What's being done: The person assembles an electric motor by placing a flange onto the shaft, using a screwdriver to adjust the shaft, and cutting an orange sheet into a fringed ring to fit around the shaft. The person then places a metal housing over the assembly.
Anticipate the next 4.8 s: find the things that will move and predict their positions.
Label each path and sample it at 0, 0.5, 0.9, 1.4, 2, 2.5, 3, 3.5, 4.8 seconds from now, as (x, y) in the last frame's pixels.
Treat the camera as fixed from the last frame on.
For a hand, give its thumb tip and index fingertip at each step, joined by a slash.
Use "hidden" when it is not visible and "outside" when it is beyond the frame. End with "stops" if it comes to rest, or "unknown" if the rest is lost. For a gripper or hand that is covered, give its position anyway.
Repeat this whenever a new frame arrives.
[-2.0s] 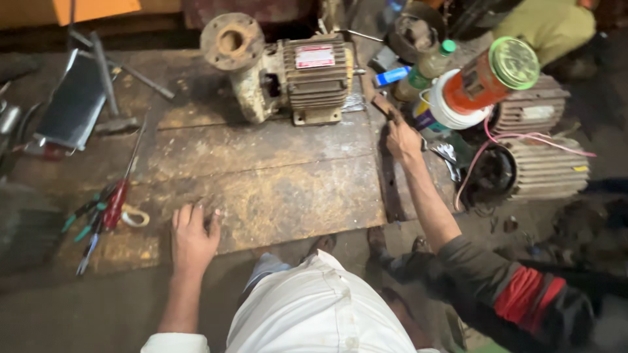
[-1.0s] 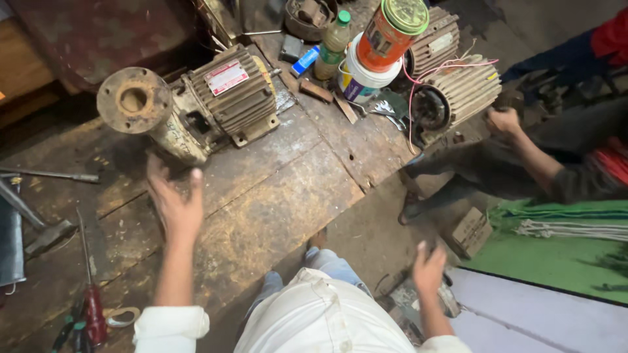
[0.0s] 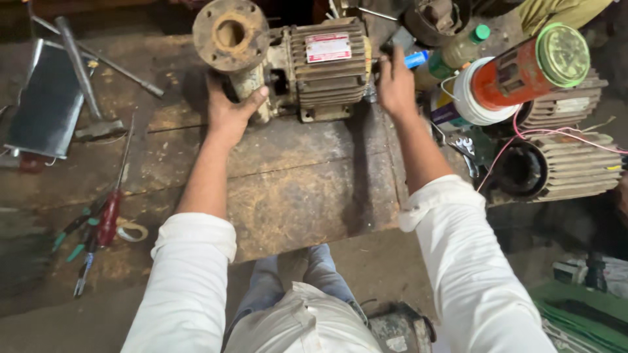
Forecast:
electric pump motor with flange: (292, 67) (266, 124) (253, 147) (282, 150) (296, 124) (307, 149) (315, 169) (331, 155) (365, 160)
dark rectangular sheet: (47, 100) (47, 100) (47, 100) (47, 100) (47, 100) (47, 100) (47, 100) (47, 100) (64, 131)
left hand: (267, 90)/(223, 57) (234, 141)/(197, 106) (219, 164)/(186, 126) (283, 221)/(240, 189) (241, 123)/(256, 129) (271, 157)/(273, 147) (252, 224)/(252, 217) (153, 221)/(143, 215) (145, 192)/(112, 164)
right hand: (382, 50)/(381, 45) (354, 131)/(357, 131) (334, 176)/(350, 150) (335, 116)/(336, 96) (305, 177)/(294, 146) (353, 205)/(320, 199) (372, 201)/(358, 176) (381, 159)/(384, 158) (427, 165)/(424, 172)

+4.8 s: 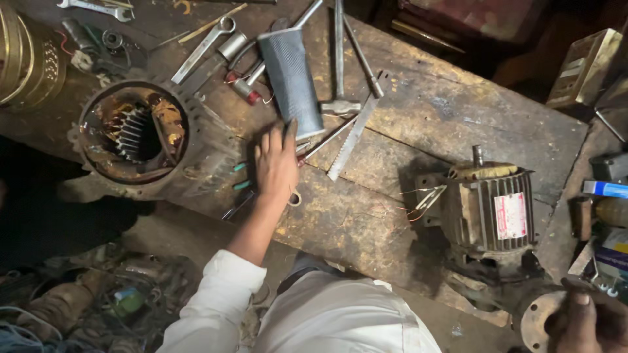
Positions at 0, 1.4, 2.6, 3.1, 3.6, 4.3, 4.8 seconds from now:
electric pump motor with flange: (500, 245) (491, 237) (448, 214) (465, 216) (473, 213) (474, 231) (480, 234)
small silver spanner: hidden outside (567, 284) (572, 298) stops
left hand: (298, 157)/(292, 121) (490, 190)/(494, 173) (486, 165)/(477, 154) (508, 168)/(496, 154) (505, 149)/(490, 130) (446, 180)/(434, 163) (442, 180)/(424, 168)
right hand: (584, 301)/(574, 304) (541, 276)/(538, 264) (543, 295)/(557, 291) (534, 324)/(558, 303) (471, 280)/(545, 259) (567, 256)/(565, 233) (567, 260)/(558, 241)

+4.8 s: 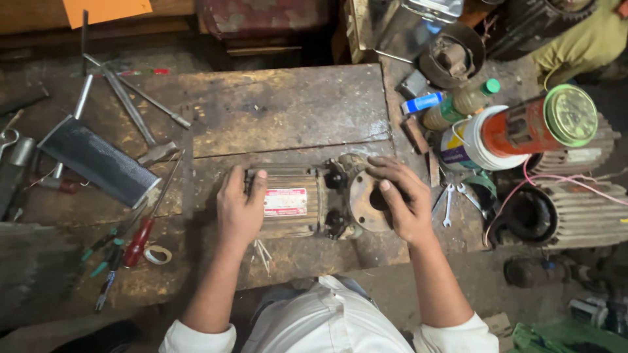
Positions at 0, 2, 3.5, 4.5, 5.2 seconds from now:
electric pump motor with flange: (316, 199) (357, 173) (362, 189) (323, 195) (309, 202)
finned stator housing with copper windings: (34, 270) (1, 241) (7, 285) hidden hidden
left hand: (263, 171)/(251, 168) outside outside (96, 242)/(72, 223) (300, 193)/(287, 168)
right hand: (383, 184)/(373, 172) (436, 160)/(426, 141) (423, 166)/(418, 157) (411, 177)/(405, 167) (477, 193)/(515, 164)

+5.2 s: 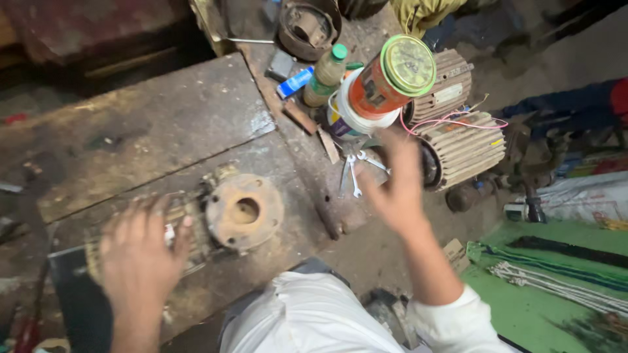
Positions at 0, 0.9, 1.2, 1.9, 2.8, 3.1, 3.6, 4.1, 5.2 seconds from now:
electric pump motor with flange: (201, 227) (161, 267) (189, 249) (181, 231) (158, 230) (171, 233) (182, 231) (186, 239) (180, 239)
orange paint can with green lid: (391, 78) (404, 117) (392, 87) (389, 80) stops
left hand: (186, 222)/(161, 200) (135, 283)/(115, 266) (156, 253)/(140, 240) (142, 239)/(138, 229) (111, 240)/(109, 234) (127, 235)/(127, 224) (135, 226)/(129, 223) (145, 255)/(129, 242) (123, 332)/(114, 319)
right hand: (357, 166)/(379, 127) (372, 162)/(433, 128) (373, 126)/(419, 82) (303, 171)/(313, 142) (334, 182)/(338, 159) (368, 170)/(370, 154) (349, 180)/(356, 168) (352, 189)/(361, 175) (239, 265)/(223, 237)

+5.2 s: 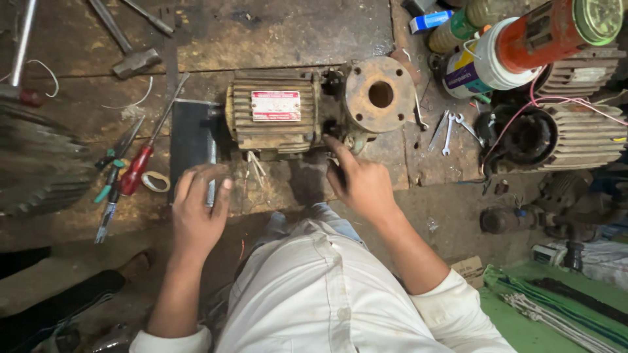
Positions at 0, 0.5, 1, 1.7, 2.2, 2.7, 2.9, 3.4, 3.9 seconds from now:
electric pump motor with flange: (316, 110) (316, 110) (323, 107) (293, 104) (294, 97) (294, 95) (294, 95) (294, 93) (302, 84)
left hand: (226, 182)/(222, 170) (220, 185)/(214, 179) (261, 72)/(254, 59) (215, 136)/(217, 127) (299, 171)/(284, 156) (260, 209)/(249, 200) (260, 192)/(251, 182) (217, 209)/(214, 198) (208, 203)/(206, 195)
right hand: (330, 169)/(330, 135) (361, 167)/(365, 145) (374, 153)/(411, 120) (322, 86)/(359, 36) (269, 20)/(262, 22) (377, 121)/(371, 129) (342, 168)/(355, 161) (346, 153)/(346, 168) (357, 152)/(358, 165)

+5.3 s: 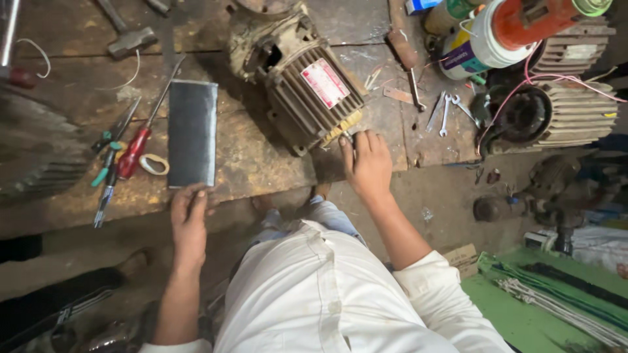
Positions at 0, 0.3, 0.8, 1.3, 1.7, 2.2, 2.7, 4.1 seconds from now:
long red-handled screwdriver: (145, 129) (145, 129) (145, 129) (145, 129) (145, 129) (145, 129) (144, 130) (407, 186)
left hand: (202, 194)/(203, 186) (215, 192)/(213, 183) (237, 204)/(235, 198) (252, 231)/(245, 223) (250, 245)/(244, 237) (237, 207)/(231, 204) (153, 151)/(122, 142) (342, 66)/(329, 57)
right hand: (354, 137)/(354, 150) (350, 132)/(343, 152) (333, 149)/(342, 126) (338, 155)/(340, 127) (352, 150)/(362, 141) (352, 153)/(358, 148) (359, 151)/(366, 149) (407, 209)/(401, 181)

